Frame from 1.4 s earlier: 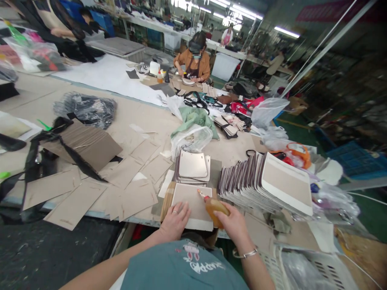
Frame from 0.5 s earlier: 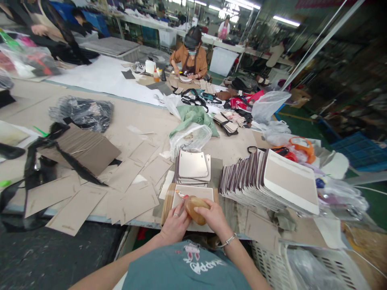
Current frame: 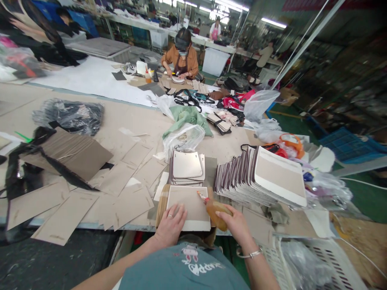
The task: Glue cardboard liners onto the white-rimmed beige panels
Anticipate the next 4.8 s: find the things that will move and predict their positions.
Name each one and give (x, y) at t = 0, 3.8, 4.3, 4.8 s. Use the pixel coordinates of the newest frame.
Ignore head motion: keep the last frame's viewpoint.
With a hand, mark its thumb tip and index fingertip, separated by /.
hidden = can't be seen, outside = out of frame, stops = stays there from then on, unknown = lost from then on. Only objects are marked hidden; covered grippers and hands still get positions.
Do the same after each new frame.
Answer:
amber glue bottle with red nozzle: (217, 213) (234, 217) stops
left hand: (182, 227)/(187, 212) (157, 185)/(154, 184) (165, 183)/(163, 181) (146, 182)/(147, 183)

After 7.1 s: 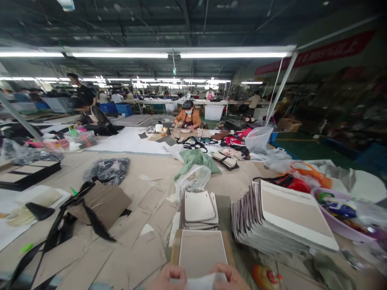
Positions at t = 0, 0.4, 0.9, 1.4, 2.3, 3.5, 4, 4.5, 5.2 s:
thin white strip: (203, 283) (202, 256) (205, 233) (203, 232) stops
left hand: (187, 287)/(181, 287) (186, 252)/(184, 258) (189, 232)/(187, 233) (185, 235)/(183, 227) (174, 280)/(185, 262) (174, 283)/(186, 264) stops
right hand: (213, 284)/(216, 281) (218, 255)/(218, 251) (220, 236)/(219, 227) (217, 239)/(218, 225) (187, 263)/(187, 240) (186, 263)/(186, 240) (199, 261)/(201, 237) (204, 260)/(210, 237) unknown

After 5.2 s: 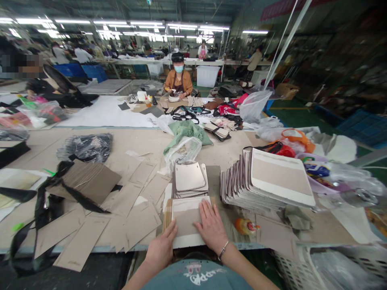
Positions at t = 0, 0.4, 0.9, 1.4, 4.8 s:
white-rimmed beige panel: (189, 176) (189, 176) (189, 176) (189, 176) (200, 182)
left hand: (166, 245)/(176, 228) (166, 245)/(176, 228) (167, 246)/(177, 228) (167, 246)/(177, 231) (155, 269)/(156, 261)

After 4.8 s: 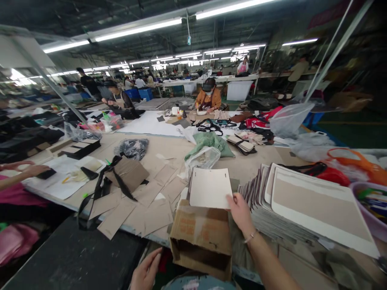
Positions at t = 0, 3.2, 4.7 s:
white-rimmed beige panel: (211, 188) (201, 230) (201, 230)
brown cardboard liner: (299, 268) (257, 249) (190, 221)
left hand: (161, 253)/(163, 249) (195, 219)/(196, 227) (171, 219)/(166, 228)
right hand: (227, 195)/(228, 199) outside/(279, 289) (220, 233)/(223, 216)

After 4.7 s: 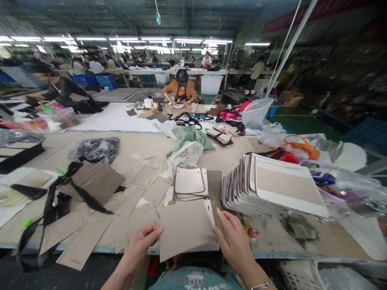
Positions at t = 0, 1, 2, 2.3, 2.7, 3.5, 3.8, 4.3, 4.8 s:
brown cardboard liner: (187, 229) (194, 221) stops
left hand: (162, 228)/(157, 240) (175, 220)/(173, 229) (174, 219)/(172, 224) stops
right hand: (216, 229)/(216, 211) (216, 222)/(214, 224) stops

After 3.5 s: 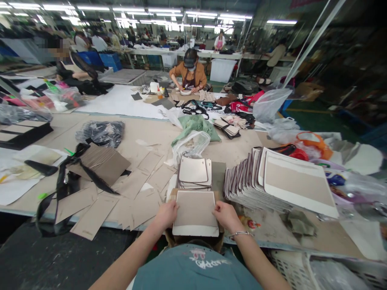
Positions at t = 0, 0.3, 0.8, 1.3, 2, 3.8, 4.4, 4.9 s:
amber glue bottle with red nozzle: (248, 222) (248, 222) (248, 222) (248, 222) (248, 222) (242, 223) (246, 232) (215, 221)
left hand: (177, 205)/(176, 210) (177, 205)/(176, 210) (177, 206)/(176, 209) (178, 206)/(176, 209) (177, 206)/(177, 202) (193, 247)/(198, 215) (189, 239)/(197, 215) (187, 239)/(194, 215)
right hand: (217, 212)/(217, 214) (217, 212)/(217, 213) (218, 212)/(218, 214) (217, 212)/(217, 213) (216, 211)/(216, 212) (240, 230)/(250, 219) (246, 243)/(253, 225) (214, 230)/(219, 216)

